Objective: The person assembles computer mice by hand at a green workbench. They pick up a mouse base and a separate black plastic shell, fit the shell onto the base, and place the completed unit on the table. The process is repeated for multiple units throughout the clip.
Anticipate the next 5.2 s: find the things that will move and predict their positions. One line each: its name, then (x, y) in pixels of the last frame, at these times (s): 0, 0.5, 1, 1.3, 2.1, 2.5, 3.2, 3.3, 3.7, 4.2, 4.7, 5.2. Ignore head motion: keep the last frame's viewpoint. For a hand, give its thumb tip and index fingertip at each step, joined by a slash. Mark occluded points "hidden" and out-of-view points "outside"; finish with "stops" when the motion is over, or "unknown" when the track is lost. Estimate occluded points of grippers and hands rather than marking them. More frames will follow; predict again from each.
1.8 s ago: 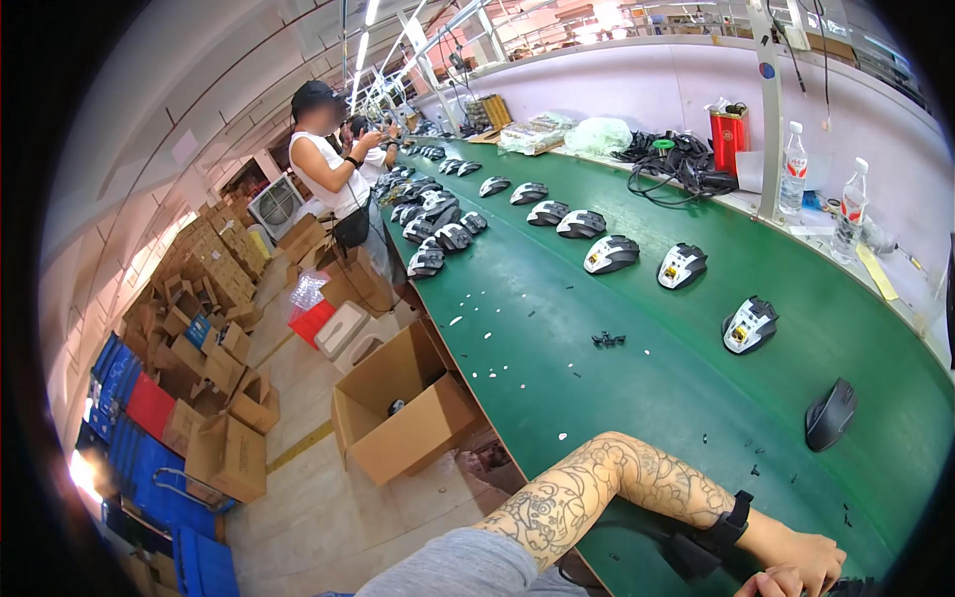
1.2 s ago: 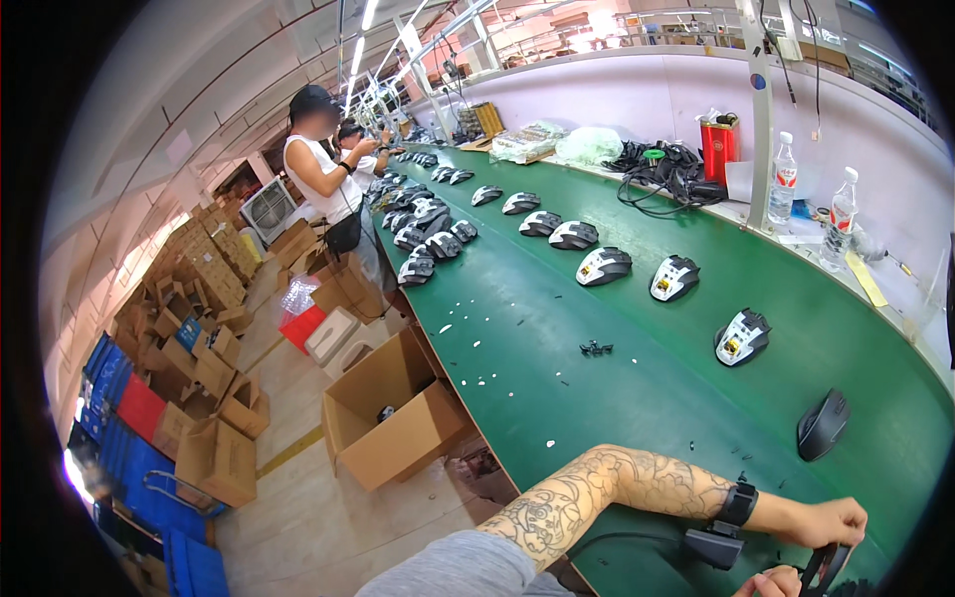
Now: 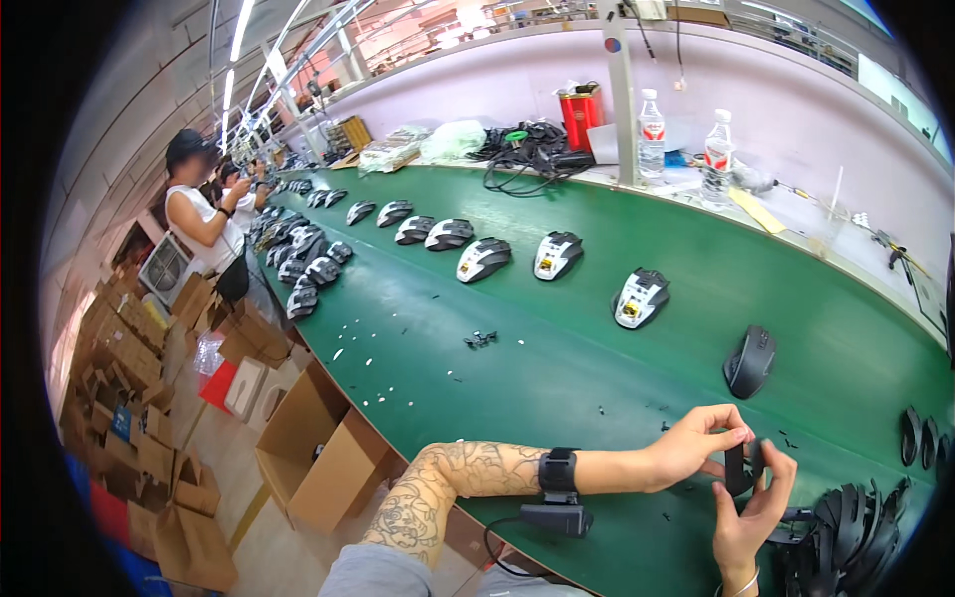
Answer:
white and black mouse base: (642, 298) (644, 289) (662, 376) (688, 449) (678, 434) (677, 432) (672, 422) (674, 424) (684, 441) (694, 340) (741, 348) (741, 348)
black plastic mouse shell: (743, 466) (750, 456) (739, 452) (706, 448) (687, 422) (687, 423) (679, 413) (679, 416) (688, 432) (700, 336) (743, 344) (743, 344)
left hand: (746, 429)/(744, 441) (654, 313)/(619, 267) (662, 359)/(656, 355) (675, 414)/(674, 403) (696, 423)/(684, 377) (693, 429)/(684, 388) (688, 400)/(692, 399) (675, 382)/(691, 393) (676, 388)/(699, 399) (696, 286)/(700, 308) (769, 510)/(777, 501) (745, 526)/(745, 518)
right hand: (720, 492)/(766, 445) (725, 477)/(749, 448) (700, 485)/(752, 440) (667, 505)/(727, 455) (724, 454)/(723, 442) (724, 457)/(712, 474) (727, 457)/(715, 480) (718, 462)/(710, 479) (706, 471)/(705, 485) (684, 480)/(678, 480) (639, 543)/(667, 555) (654, 533)/(672, 550)

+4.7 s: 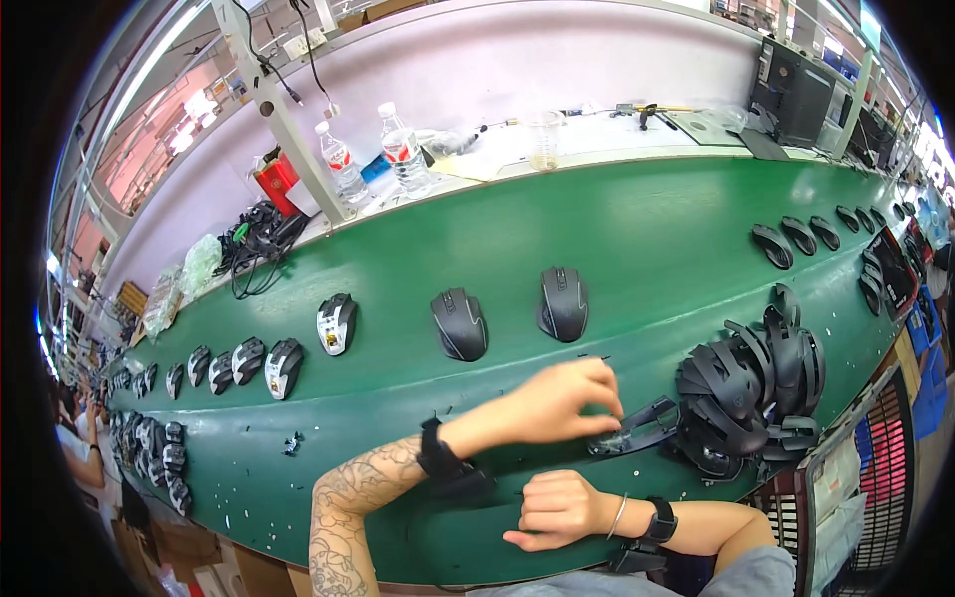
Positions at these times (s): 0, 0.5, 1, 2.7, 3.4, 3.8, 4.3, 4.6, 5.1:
white and black mouse base: (336, 324) (336, 324) (336, 324) (359, 310) (484, 438) (489, 449) (461, 436) (461, 438) (473, 433)
black plastic mouse shell: (639, 428) (642, 407) (512, 398) (527, 402) (486, 435) (491, 441) (465, 428) (465, 431) (475, 425)
left hand: (611, 429)/(614, 415) (616, 440)/(609, 435) (531, 411)/(524, 416) (382, 317)/(343, 306) (459, 425)/(463, 410) (519, 461)/(472, 418) (466, 442)/(438, 408) (467, 443)/(443, 410) (433, 417)/(456, 410)
right hand: (506, 529)/(542, 522) (516, 513)/(545, 514) (580, 405)/(584, 388) (538, 428)/(533, 403) (508, 473)/(518, 429) (515, 473)/(512, 433) (524, 442)/(528, 457) (522, 445)/(526, 457) (531, 435)/(538, 451)

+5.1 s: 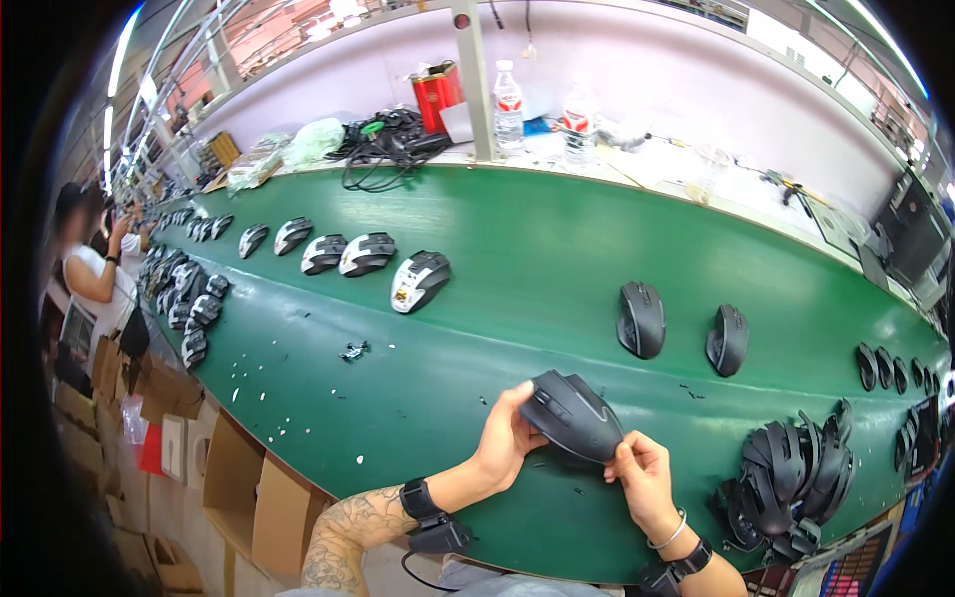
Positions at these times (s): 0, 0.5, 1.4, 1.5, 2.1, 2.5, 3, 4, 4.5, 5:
white and black mouse base: (569, 419) (580, 421) (613, 322) stops
white and black mouse base: (419, 281) (419, 281) (419, 281) (419, 281) (419, 281) (419, 281) (419, 281) (452, 289) (518, 356) (580, 434)
black plastic mouse shell: (576, 413) (588, 411) (609, 318) stops
black plastic mouse shell: hidden hidden hidden hidden (736, 518) (738, 526) (688, 394) (626, 421) (626, 422) (590, 429)
left hand: (538, 389)/(557, 391) (544, 369)/(575, 394) (620, 255)/(611, 256) (660, 292)/(657, 277) (724, 483)/(739, 477) (724, 497)/(730, 494) (674, 367)/(669, 377) (471, 278)/(431, 252) (523, 337)/(511, 325) (579, 446)/(569, 401)
right hand: (617, 443)/(613, 460) (641, 428)/(635, 451) (620, 436)/(617, 452) (604, 442)/(599, 455) (573, 508)/(596, 523) (576, 507)/(601, 525) (625, 446)/(667, 410) (613, 447)/(629, 420) (607, 457)/(634, 416) (583, 474)/(610, 428)

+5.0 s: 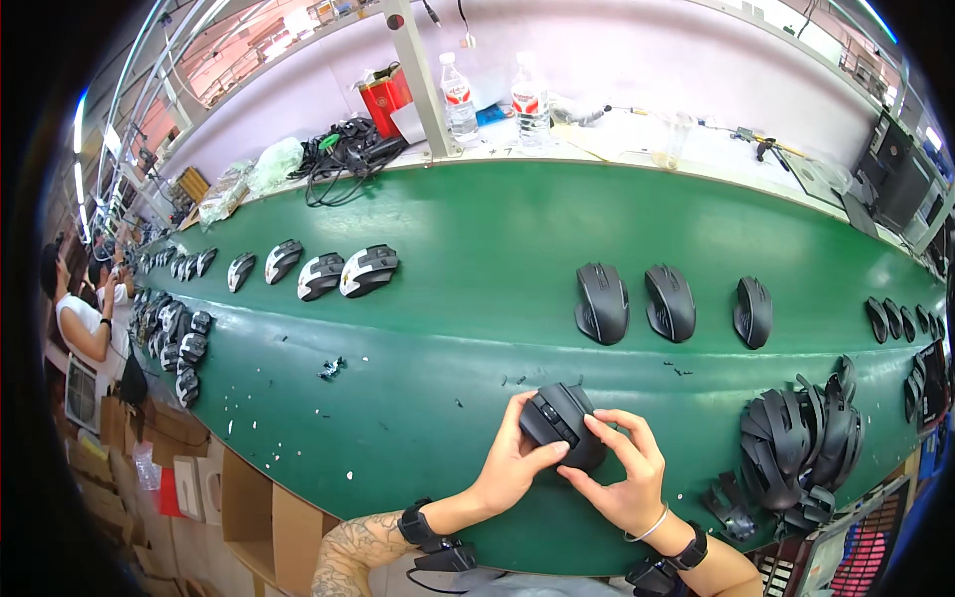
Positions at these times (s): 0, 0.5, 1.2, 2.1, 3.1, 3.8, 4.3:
white and black mouse base: (558, 428) (529, 417) (539, 418) (524, 309) (579, 297) stops
black plastic mouse shell: (569, 422) (539, 410) (548, 413) (528, 300) (583, 293) stops
left hand: (561, 439)/(547, 393) (536, 426)/(508, 380) (493, 390)/(520, 389) (475, 283)/(492, 292) (543, 346)/(530, 313) (679, 433)/(689, 406) (693, 498)/(707, 489)
right hand: (569, 468)/(590, 419) (585, 445)/(584, 437) (591, 440)/(594, 455) (612, 415)/(603, 432) (589, 429)/(583, 445) (551, 514)/(568, 515) (541, 523)/(566, 526)

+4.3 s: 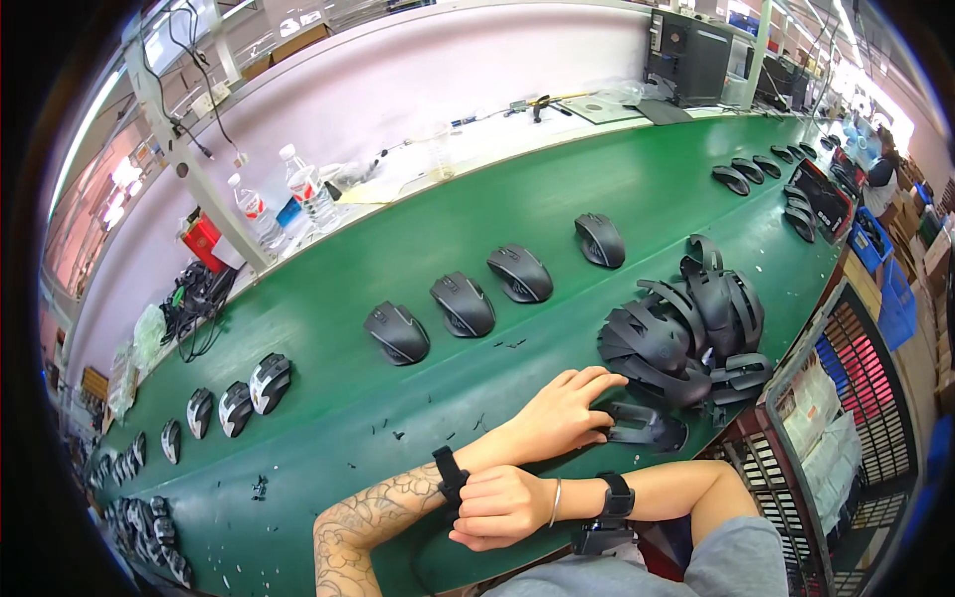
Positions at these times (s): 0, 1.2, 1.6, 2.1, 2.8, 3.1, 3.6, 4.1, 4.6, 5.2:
white and black mouse base: (270, 382) (270, 382) (270, 382) (270, 382) (301, 377) (356, 421) (420, 444) (399, 446) (409, 443) (430, 422)
black plastic mouse shell: (643, 425) (435, 430) (433, 433) (432, 431) (450, 412) (443, 420) (435, 434) (411, 436) (420, 433) (435, 409)
left hand: (600, 439)/(607, 424) (412, 433)/(398, 435) (394, 439)/(406, 444) (381, 427)/(395, 418) (294, 357)/(279, 365) (324, 397)/(350, 393) (440, 455)/(401, 426) (408, 454)/(378, 428) (350, 441)/(389, 427) (413, 450)/(450, 457)
right hand: (452, 528)/(476, 522) (451, 451)/(440, 387) (449, 454)/(433, 398) (448, 453)/(423, 409) (464, 444)/(439, 410) (455, 452)/(440, 400) (450, 476)/(437, 421) (455, 438)/(461, 453) (460, 428)/(471, 445) (478, 398)/(459, 422)

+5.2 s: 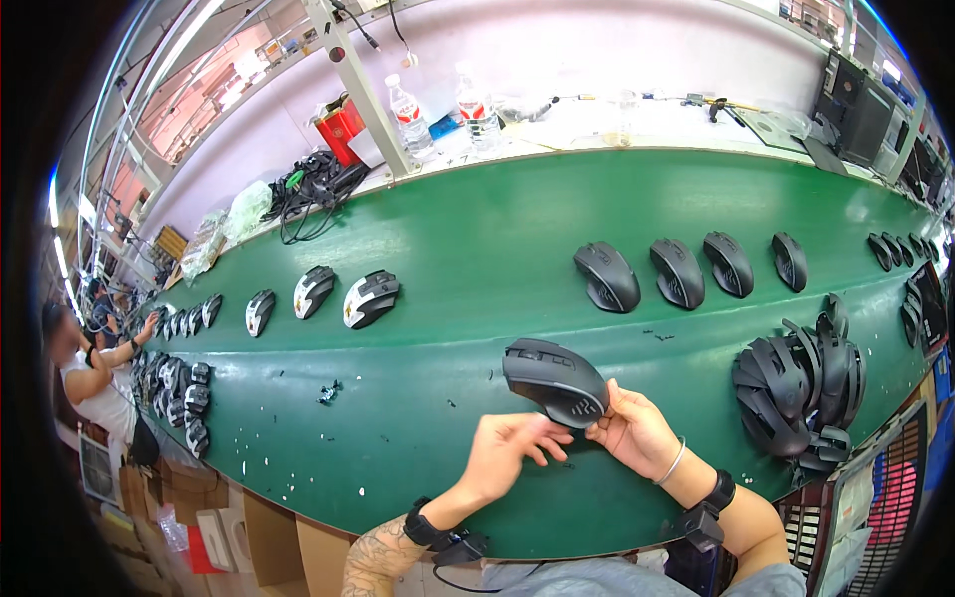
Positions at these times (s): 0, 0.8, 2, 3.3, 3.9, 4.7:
white and black mouse base: (554, 385) (537, 291) (599, 286) stops
white and black mouse base: (370, 298) (370, 298) (370, 298) (370, 298) (370, 298) (481, 354)
black plastic mouse shell: (558, 373) (538, 285) (600, 282) stops
black plastic mouse shell: (771, 375) (771, 375) (780, 381) (594, 370) (602, 374) (592, 383)
left hand: (536, 411)/(563, 428) (518, 297)/(518, 317) (745, 385)/(785, 351) (547, 355)/(552, 353) (422, 274)/(395, 236) (444, 316)/(482, 322)
right hand: (616, 379)/(588, 396) (595, 389)/(561, 399) (569, 490)/(570, 480) (591, 395)/(615, 331) (580, 408)/(599, 360) (590, 424)/(596, 378)

